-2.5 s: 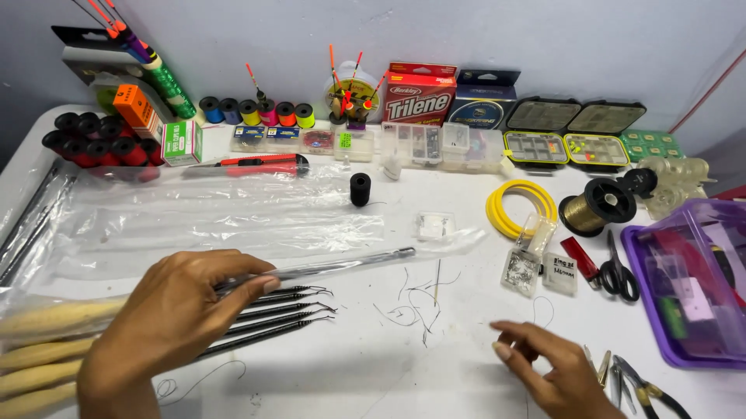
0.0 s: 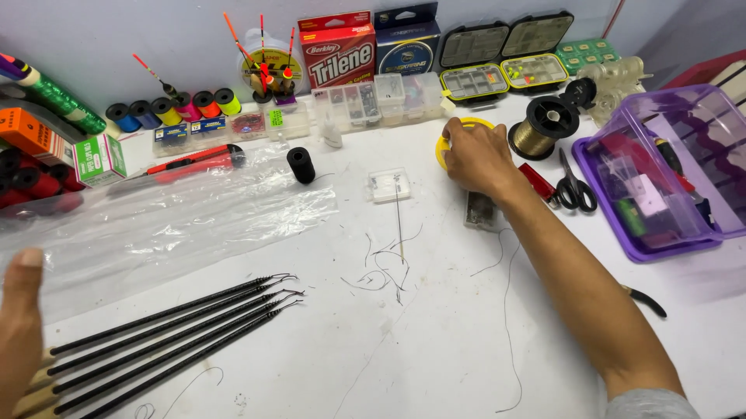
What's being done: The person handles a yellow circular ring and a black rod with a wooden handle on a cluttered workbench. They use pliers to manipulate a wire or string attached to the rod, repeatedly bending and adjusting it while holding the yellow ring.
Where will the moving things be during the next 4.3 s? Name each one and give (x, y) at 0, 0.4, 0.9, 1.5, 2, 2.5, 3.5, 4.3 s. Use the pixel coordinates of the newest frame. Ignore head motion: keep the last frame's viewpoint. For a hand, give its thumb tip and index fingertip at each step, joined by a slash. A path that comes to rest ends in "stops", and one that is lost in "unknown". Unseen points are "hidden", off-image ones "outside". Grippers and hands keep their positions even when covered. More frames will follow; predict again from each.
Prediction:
thin yellow tape roll: (464, 137) (475, 109) (454, 129) (404, 159) (394, 159) (411, 155) (324, 158) (356, 150)
thin yellow tape roll: (460, 149) (460, 149) (460, 149) (460, 149) (460, 149) (460, 149) (453, 127) (449, 118)
wide yellow tape roll: (460, 155) (460, 155) (460, 155) (460, 155) (460, 155) (460, 155) (461, 126) (455, 121)
left hand: (24, 257)/(25, 239) (254, 168)/(229, 127) (359, 195)/(347, 150) (351, 166)/(370, 157) (337, 155)/(360, 154) (386, 187)/(390, 172) (339, 151)/(342, 151) (393, 193)/(387, 174)
right hand: (452, 149)/(449, 139) (479, 118)/(478, 98) (520, 115)/(506, 73) (463, 128)/(448, 116) (450, 179)/(424, 154) (444, 148)/(436, 159) (472, 110)/(480, 91) (491, 93)/(474, 78)

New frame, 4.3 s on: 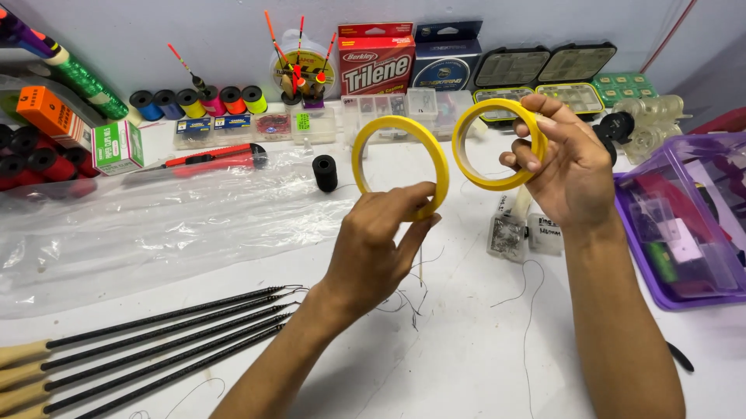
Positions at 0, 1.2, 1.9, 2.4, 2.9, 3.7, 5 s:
thin yellow tape roll: (400, 169) (401, 181) (415, 181) (412, 177) (479, 224) (306, 175) (388, 188)
thin yellow tape roll: (497, 143) (453, 167) (422, 138) (434, 134) (456, 164) (536, 139) (506, 109)
wide yellow tape roll: (501, 147) (469, 176) (468, 164) (476, 158) (500, 139) (547, 136) (512, 110)
left hand: (431, 217)/(430, 198) (445, 217)/(433, 190) (425, 199)/(424, 156) (437, 213)/(444, 162) (341, 169)/(346, 193) (299, 137)/(353, 153) (369, 205)/(394, 245)
right hand: (544, 121)/(526, 103) (498, 152)/(483, 120) (441, 205)/(440, 179) (444, 192)/(441, 173) (517, 187)/(489, 176) (543, 137)/(551, 91) (492, 110)/(503, 93)

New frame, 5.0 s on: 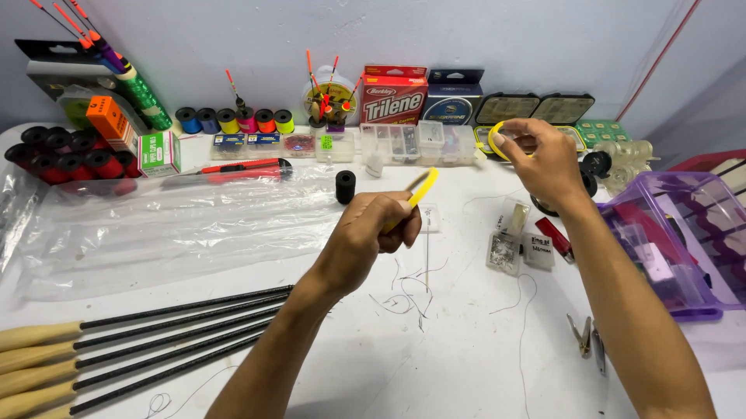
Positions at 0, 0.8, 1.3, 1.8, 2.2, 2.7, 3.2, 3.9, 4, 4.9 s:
thin yellow tape roll: (420, 190) (455, 240) (440, 226) (435, 225) (436, 225) (436, 226) (440, 227) (438, 189) (448, 196) (550, 275)
left hand: (404, 203)/(421, 237) (414, 241)/(382, 251) (413, 236)/(380, 253) (420, 256)/(386, 264) (420, 256)/(385, 264) (420, 258)/(386, 264) (427, 254)/(392, 266) (439, 239)/(423, 252) (451, 251)/(439, 257) (262, 294)/(259, 295)
right hand: (496, 141)/(505, 127) (473, 252)/(469, 222) (479, 236)/(473, 214) (478, 246)/(485, 229) (479, 244)/(485, 228) (481, 246)/(482, 230) (484, 228)/(487, 227) (485, 227)/(458, 212) (466, 234)/(442, 203) (509, 285)/(512, 280)

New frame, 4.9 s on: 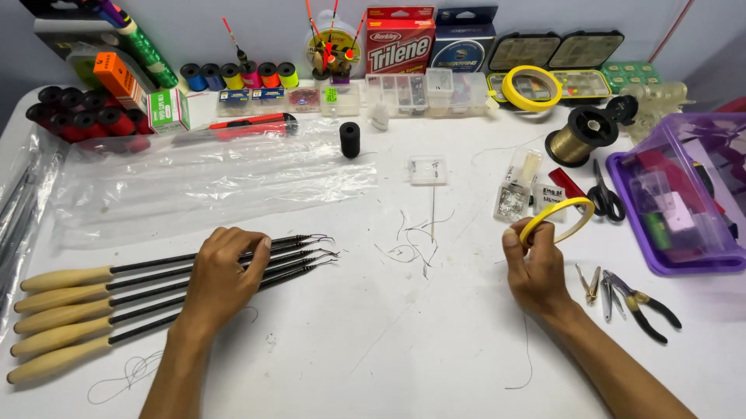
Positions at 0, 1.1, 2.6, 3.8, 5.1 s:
thin yellow tape roll: (557, 221) (559, 205) (597, 205) (551, 301) (521, 270)
black rod with wooden handle: (157, 324) (165, 319) (167, 314) outside outside
left hand: (269, 240)/(267, 243) (258, 303)/(247, 291) (254, 283)/(243, 278) (407, 396)/(397, 390) (449, 342)/(447, 319)
right hand: (513, 232)/(518, 228) (543, 231)/(536, 214) (570, 225)/(567, 232) (516, 354)/(567, 351) (564, 291)/(515, 283)

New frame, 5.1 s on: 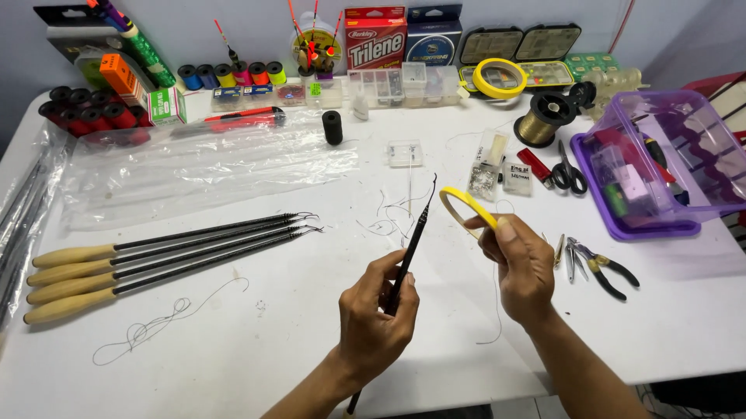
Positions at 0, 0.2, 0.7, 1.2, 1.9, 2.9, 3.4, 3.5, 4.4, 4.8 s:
thin yellow tape roll: (471, 214) (467, 224) (464, 265) (461, 266) (463, 266) (463, 265) (463, 264) (463, 263) stops
black rod with wooden handle: (375, 338) (376, 336) (371, 344) (375, 351) (376, 353) (376, 353) (376, 352) (376, 352) (378, 351) (382, 353)
left hand: (409, 277)/(406, 256) (416, 272)/(407, 267) (408, 282)/(408, 255) (413, 290)/(411, 263) (415, 291)/(416, 266) (414, 291)/(417, 264) (412, 291)/(414, 262) (412, 292)/(415, 263) (416, 295)/(418, 259) (415, 300)/(422, 266)
right hand: (505, 227)/(468, 229) (499, 239)/(481, 247) (476, 288)/(466, 277) (465, 289)/(457, 279) (463, 287)/(456, 279) (463, 287)/(456, 279) (460, 282)/(455, 276) (459, 280)/(454, 275) (450, 271)/(471, 292) (451, 273)/(478, 295)

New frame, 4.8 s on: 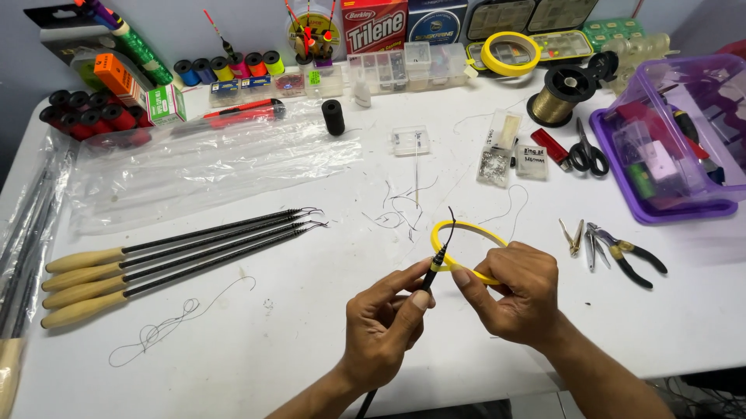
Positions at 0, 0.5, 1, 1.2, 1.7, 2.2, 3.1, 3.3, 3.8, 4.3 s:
thin yellow tape roll: (471, 253) (468, 251) (468, 250) (467, 253) (466, 256) (460, 257) (441, 254) (439, 259) (420, 289) (419, 283)
black rod with wooden handle: (389, 355) (389, 356) (387, 355) (385, 357) (389, 359) (392, 356) (369, 364) (368, 360) (359, 356) (364, 340)
left hand: (422, 299)/(429, 263) (430, 297)/(430, 289) (419, 289)/(440, 288) (422, 294)/(439, 285) (427, 298)/(439, 295) (425, 292)/(443, 303) (427, 284)/(416, 284) (421, 277)/(411, 276) (409, 270)/(410, 277) (408, 266)/(413, 275)
right hand: (459, 270)/(490, 292) (459, 270)/(483, 291) (459, 271)/(485, 294) (459, 273)/(483, 296) (458, 277)/(480, 299) (452, 275)/(473, 299) (445, 280)/(450, 300) (435, 272)/(455, 299) (471, 248)/(463, 233) outside

